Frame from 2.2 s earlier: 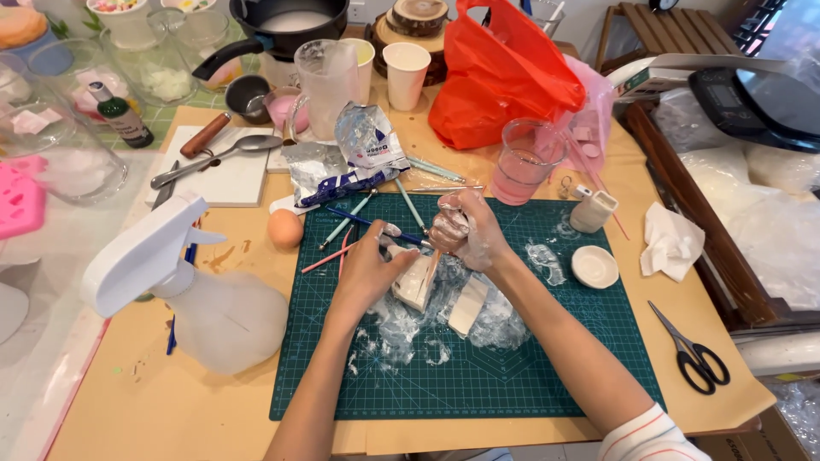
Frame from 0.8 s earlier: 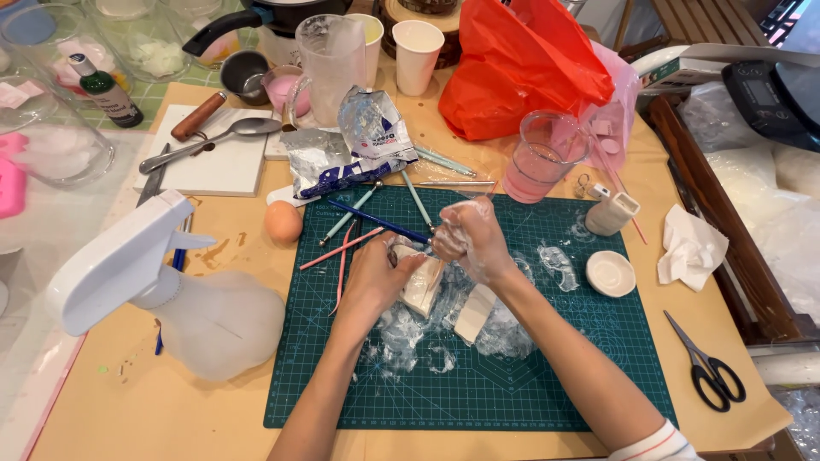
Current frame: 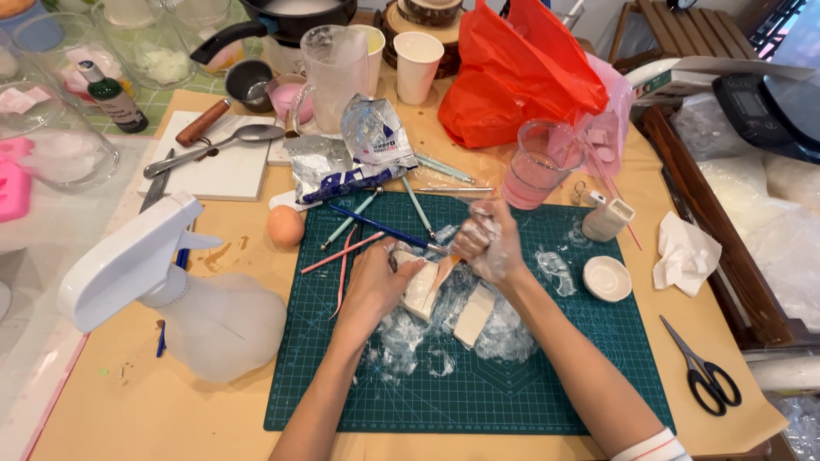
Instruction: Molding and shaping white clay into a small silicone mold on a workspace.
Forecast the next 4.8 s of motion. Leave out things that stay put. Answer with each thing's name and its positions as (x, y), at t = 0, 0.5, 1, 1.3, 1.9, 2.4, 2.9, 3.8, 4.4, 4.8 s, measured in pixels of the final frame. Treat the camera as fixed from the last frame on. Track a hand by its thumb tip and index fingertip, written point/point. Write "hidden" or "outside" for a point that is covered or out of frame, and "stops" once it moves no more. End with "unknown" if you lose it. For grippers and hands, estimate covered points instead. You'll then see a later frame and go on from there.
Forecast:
large white clay block: (419, 287) (420, 290) (422, 291) (419, 291) (421, 290) (420, 295) stops
orange clay scraper tool: (445, 269) (439, 279) (440, 279) (444, 272) (442, 273) (435, 301) (436, 299) (438, 296) (434, 303) (431, 308)
right hand: (481, 200)/(490, 231) (451, 211)/(468, 239) (451, 223)/(471, 245) (494, 205)/(492, 233) (486, 194)/(485, 223) (448, 248)/(470, 277) (413, 268)/(442, 291) (467, 229)/(482, 255) (437, 269)/(453, 290) (452, 270)/(467, 291)

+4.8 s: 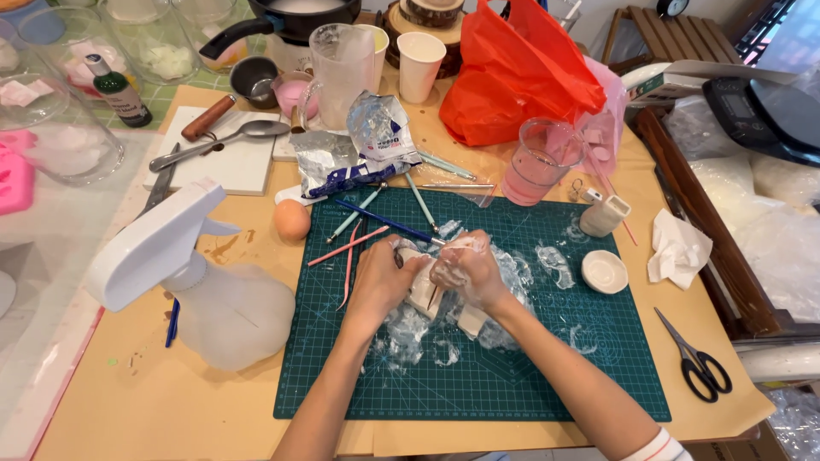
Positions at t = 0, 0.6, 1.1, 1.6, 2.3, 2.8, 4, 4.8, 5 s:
large white clay block: (423, 289) (424, 283) (419, 292) (419, 285) (419, 286) (423, 284) (427, 275) stops
orange clay scraper tool: (433, 297) (441, 283) (438, 291) (433, 300) (435, 301) (436, 301) (454, 266) (447, 270) (457, 262)
right hand: (454, 260)/(468, 281) (471, 216)/(483, 241) (411, 268)/(425, 280) (438, 256)/(458, 281) (434, 284)/(444, 301) (444, 257)/(461, 276) (484, 196)/(499, 223) (457, 212)/(469, 234) (493, 199)/(500, 222)

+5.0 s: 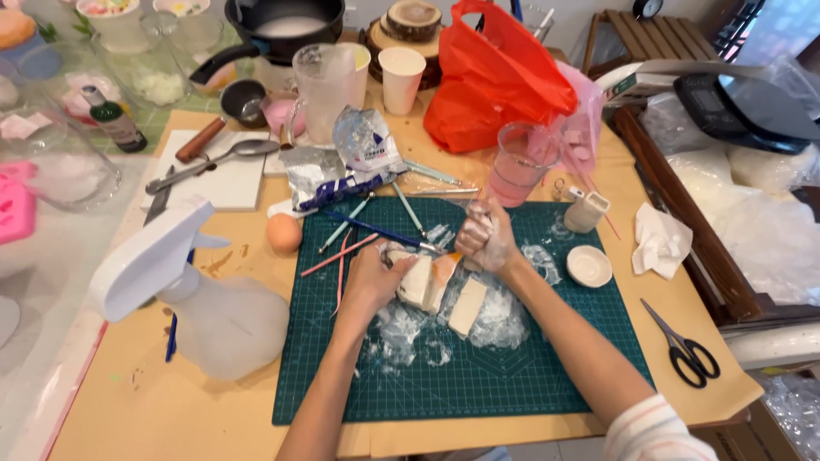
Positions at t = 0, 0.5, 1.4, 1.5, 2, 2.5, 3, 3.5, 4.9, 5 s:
large white clay block: (415, 278) (418, 284) (410, 286) (408, 287) (408, 288) (403, 282) (404, 286) (372, 242) (355, 210) (336, 187)
orange clay scraper tool: (446, 266) (435, 287) (433, 287) (439, 280) (429, 307) (429, 305) (429, 302) (447, 265) (468, 263) (464, 259)
white clay slice: hidden hidden hidden hidden hidden hidden hidden (441, 279) (424, 282) (424, 282)
left hand: (413, 260)/(403, 253) (416, 262)/(402, 248) (417, 290)/(396, 254) (415, 285)/(398, 255) (413, 280)/(405, 256) (412, 276)/(405, 253) (407, 285)/(386, 236) (360, 235)/(344, 221) (347, 205)/(325, 195) (327, 182)/(301, 180)
right hand: (477, 203)/(485, 226) (437, 237)/(451, 258) (444, 228)/(442, 242) (472, 214)/(474, 233) (435, 260)/(453, 280) (417, 293)/(444, 304) (438, 257)/(456, 277) (505, 195)/(497, 226) (453, 229)/(450, 227) (445, 238)/(443, 232)

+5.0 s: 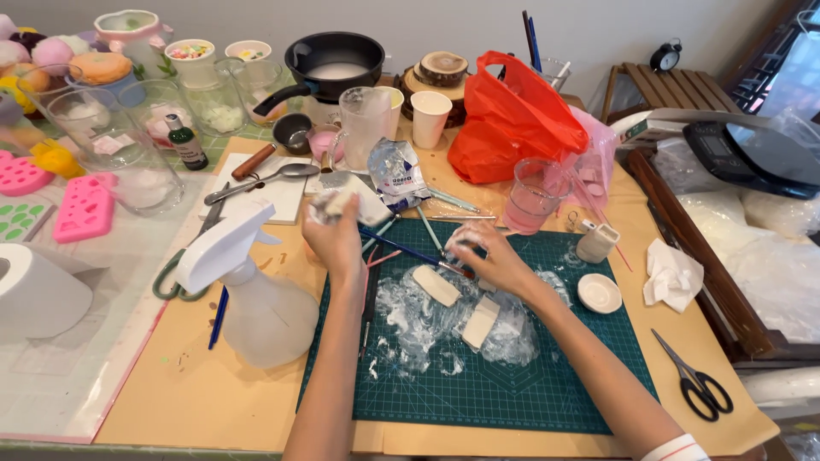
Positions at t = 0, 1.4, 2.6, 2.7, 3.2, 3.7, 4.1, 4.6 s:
large white clay block: (360, 202) (414, 141) hidden hidden hidden hidden hidden hidden
silver and blue foil clay packet: (395, 177) (448, 188) (448, 196) (449, 197) (445, 201) (475, 164) (449, 170) (460, 192)
left hand: (353, 197)/(331, 195) (415, 146)/(393, 111) (421, 179)/(426, 156) (418, 178)/(426, 160) (420, 176)/(428, 169) (397, 171)/(394, 148) (441, 186)/(439, 175) (443, 199)/(444, 186)
right hand: (454, 252)/(452, 247) (446, 201)/(429, 189) (471, 201)/(442, 191) (476, 205)/(441, 197) (472, 207)/(445, 196) (510, 193)/(479, 178) (481, 215)/(461, 211) (464, 224)/(460, 214)

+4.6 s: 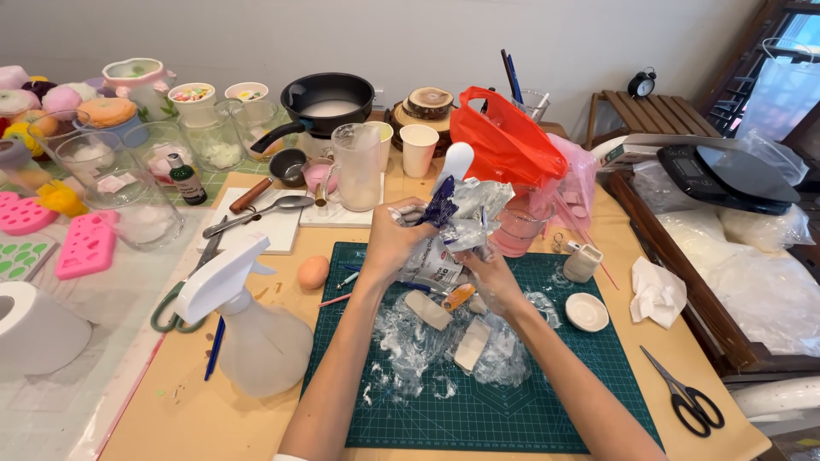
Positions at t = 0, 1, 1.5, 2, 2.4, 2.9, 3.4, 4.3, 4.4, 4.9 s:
silver and blue foil clay packet: (455, 224) (441, 243) (435, 243) (433, 264) (433, 276) (434, 282) (440, 277) (349, 227) (346, 226) (362, 236)
left hand: (439, 227)/(440, 214) (431, 282)/(423, 225) (424, 263)/(421, 237) (428, 263)/(425, 247) (430, 268)/(435, 259) (439, 293)/(439, 274) (430, 270)/(408, 254) (327, 228)/(311, 223) (328, 228)/(312, 222) (347, 231)/(339, 221)
right hand: (461, 250)/(457, 240) (467, 245)/(445, 258) (447, 261)/(450, 235) (447, 264)/(445, 251) (447, 263)/(437, 251) (449, 256)/(446, 256) (439, 274)/(444, 258) (356, 217)/(356, 210) (350, 214)/(351, 208) (401, 226)/(406, 221)

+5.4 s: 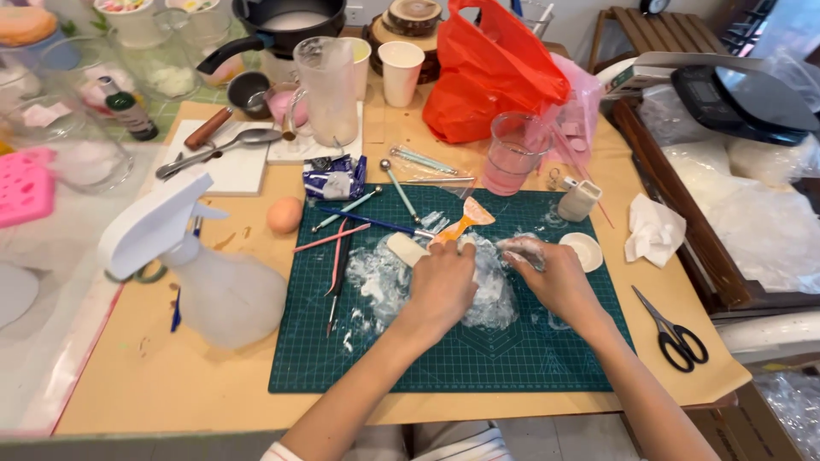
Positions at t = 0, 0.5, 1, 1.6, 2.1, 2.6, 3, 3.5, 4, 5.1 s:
small white clay lump: (474, 249) (474, 249) (474, 249) (474, 249) (487, 236) (490, 214) (485, 229) (469, 221) (488, 227) (495, 223)
left hand: (471, 287)/(463, 259) (327, 202)/(314, 177) (303, 222)/(286, 195) (357, 217)/(355, 203) (453, 245)/(459, 223) (474, 214)/(477, 186) (494, 241)/(488, 212) (467, 213)/(464, 202) (497, 243)/(498, 219) (501, 221)/(511, 211)
right hand: (505, 261)/(503, 248) (344, 201)/(343, 140) (336, 206)/(327, 148) (410, 187)/(402, 156) (474, 257)/(481, 231) (495, 216)/(479, 212) (499, 215)/(471, 232) (493, 220)/(464, 219) (502, 222)/(477, 224) (513, 214)/(494, 213)

